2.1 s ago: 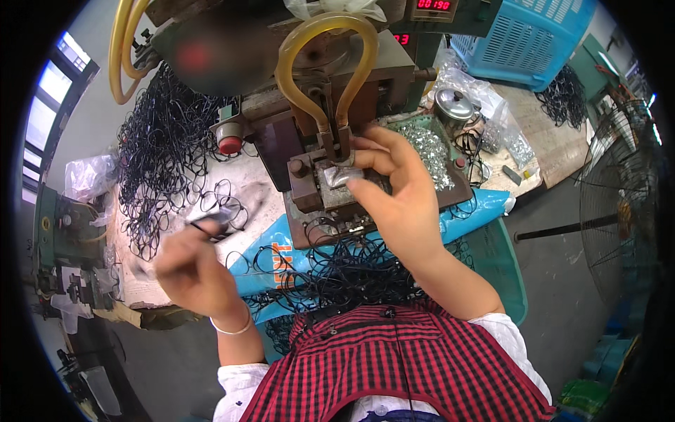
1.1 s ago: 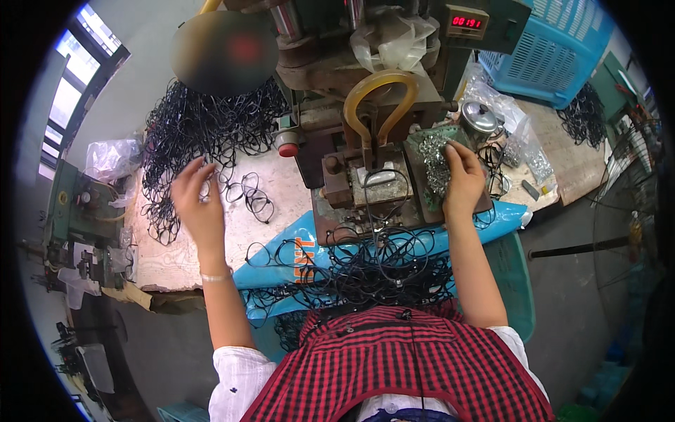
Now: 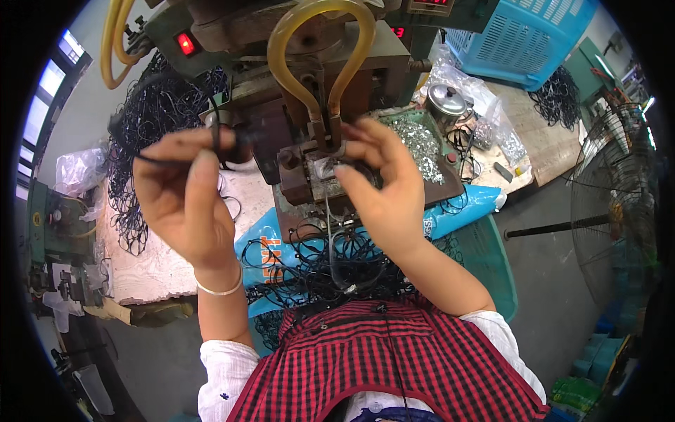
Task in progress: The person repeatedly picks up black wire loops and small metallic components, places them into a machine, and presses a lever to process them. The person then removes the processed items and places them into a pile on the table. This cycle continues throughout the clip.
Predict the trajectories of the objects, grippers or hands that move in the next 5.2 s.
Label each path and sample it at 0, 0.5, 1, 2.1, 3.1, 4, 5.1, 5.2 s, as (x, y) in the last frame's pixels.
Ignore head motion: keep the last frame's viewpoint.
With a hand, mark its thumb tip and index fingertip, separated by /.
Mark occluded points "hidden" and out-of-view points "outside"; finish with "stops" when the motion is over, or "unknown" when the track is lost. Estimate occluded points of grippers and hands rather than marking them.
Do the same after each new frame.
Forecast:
black eyeglass frame: (211, 142) (345, 190) (359, 193) hidden hidden hidden hidden hidden
black eyeglass frame: (229, 205) (229, 205) (229, 205) (209, 212) (368, 191) hidden hidden hidden
black eyeglass frame: hidden hidden hidden hidden (195, 176) (185, 210) (342, 194) (343, 194)
left hand: (204, 161)/(183, 148) (336, 229)/(339, 229) (187, 173)/(175, 188) (189, 240)/(167, 228) (259, 339)/(266, 309) (178, 192)/(176, 193) (342, 234)/(336, 234) (340, 234)/(335, 234)
right hand: (338, 172)/(357, 120) (393, 167)/(393, 156) (404, 136)/(405, 129) (349, 179)/(361, 121) (417, 149)/(420, 143) (340, 147)/(346, 117) (410, 158)/(413, 150) (406, 153)/(409, 146)

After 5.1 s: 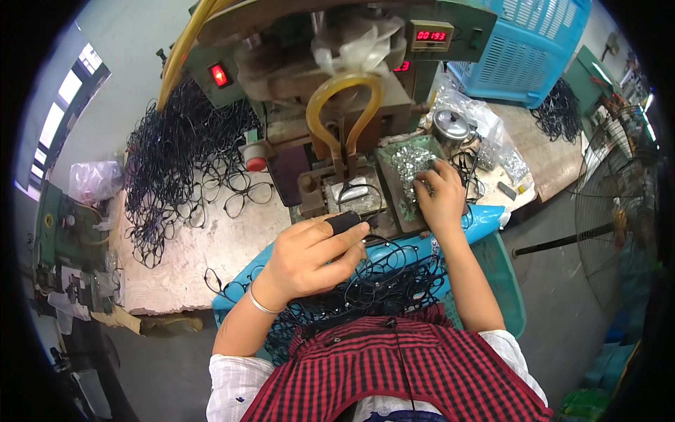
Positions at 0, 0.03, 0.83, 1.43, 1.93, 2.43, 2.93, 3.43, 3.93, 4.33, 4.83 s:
black eyeglass frame: (248, 198) (248, 198) (250, 197) (238, 235) (353, 224) (356, 215) (358, 220) (358, 220) hidden hidden hidden
black eyeglass frame: hidden hidden hidden (251, 208) (251, 208) (251, 208) (246, 207) (248, 212) (311, 220) (359, 213) (362, 215)
left hand: (357, 251)/(352, 251) (355, 251)/(351, 251) (250, 195)/(242, 191) (239, 238)/(230, 243) (339, 260)/(340, 263) (349, 263)/(354, 258) (241, 203)/(238, 197) (237, 205)/(231, 203) (305, 226)/(301, 225) (354, 251)/(355, 248) (208, 207)/(209, 194)
right hand: (418, 182)/(421, 175) (415, 178)/(418, 172) (413, 163)/(415, 156) (350, 182)/(362, 143) (423, 184)/(424, 176) (410, 170)/(409, 160) (427, 185)/(427, 179) (362, 180)/(372, 144) (383, 188)/(379, 159) (419, 181)/(423, 175) (421, 169)/(421, 163)

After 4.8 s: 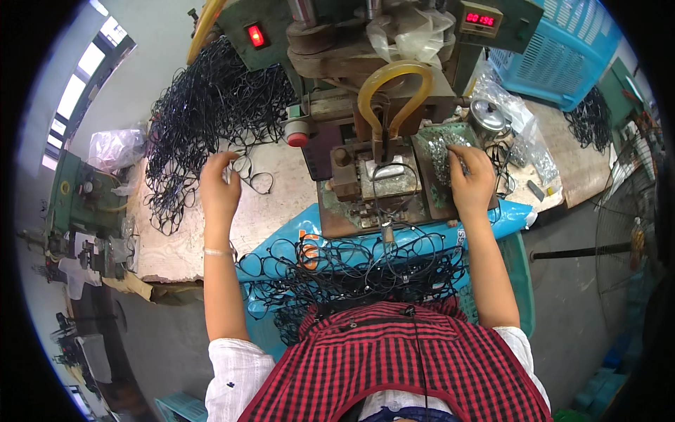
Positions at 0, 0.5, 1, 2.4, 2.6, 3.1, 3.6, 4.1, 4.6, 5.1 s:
black eyeglass frame: (251, 175) (262, 187) (292, 121) (392, 194) (392, 194) (392, 194) hidden hidden hidden hidden
black eyeglass frame: hidden hidden hidden hidden hidden hidden (244, 174) (392, 196) stops
left hand: (235, 175)/(237, 162) (262, 187)/(260, 185) (263, 142)/(248, 133) (343, 143)/(296, 103) (344, 147)/(300, 109) (255, 143)/(243, 143) (244, 187)/(239, 168) (390, 198)/(410, 221) (325, 220)/(329, 217) (266, 214)/(271, 205)
right hand: (456, 156)/(456, 150) (428, 160)/(429, 145) (382, 163)/(403, 124) (457, 172)/(459, 166) (455, 180)/(457, 172) (396, 158)/(409, 131) (447, 194)/(456, 172) (461, 165)/(466, 163) (458, 157)/(461, 151) (468, 180)/(469, 174)

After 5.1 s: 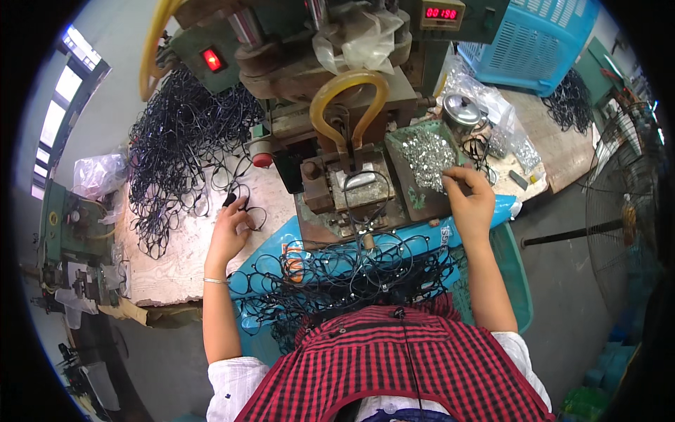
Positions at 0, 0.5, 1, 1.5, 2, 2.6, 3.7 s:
black eyeglass frame: (246, 208) (233, 198) (354, 202) (363, 202) (366, 203) (366, 203) hidden
black eyeglass frame: hidden hidden (244, 191) (244, 191) (244, 191) (236, 214) (258, 196)
left hand: (246, 231)/(250, 223) (212, 202)/(207, 194) (331, 238)/(334, 233) (362, 245)/(364, 239) (240, 175)/(225, 177) (243, 201)/(236, 207) (280, 214)/(265, 216)
right hand: (445, 177)/(445, 171) (364, 166)/(375, 129) (426, 171)/(427, 158) (404, 153)/(406, 143) (423, 152)/(427, 149) (424, 163)/(425, 157) (395, 189)/(396, 146)

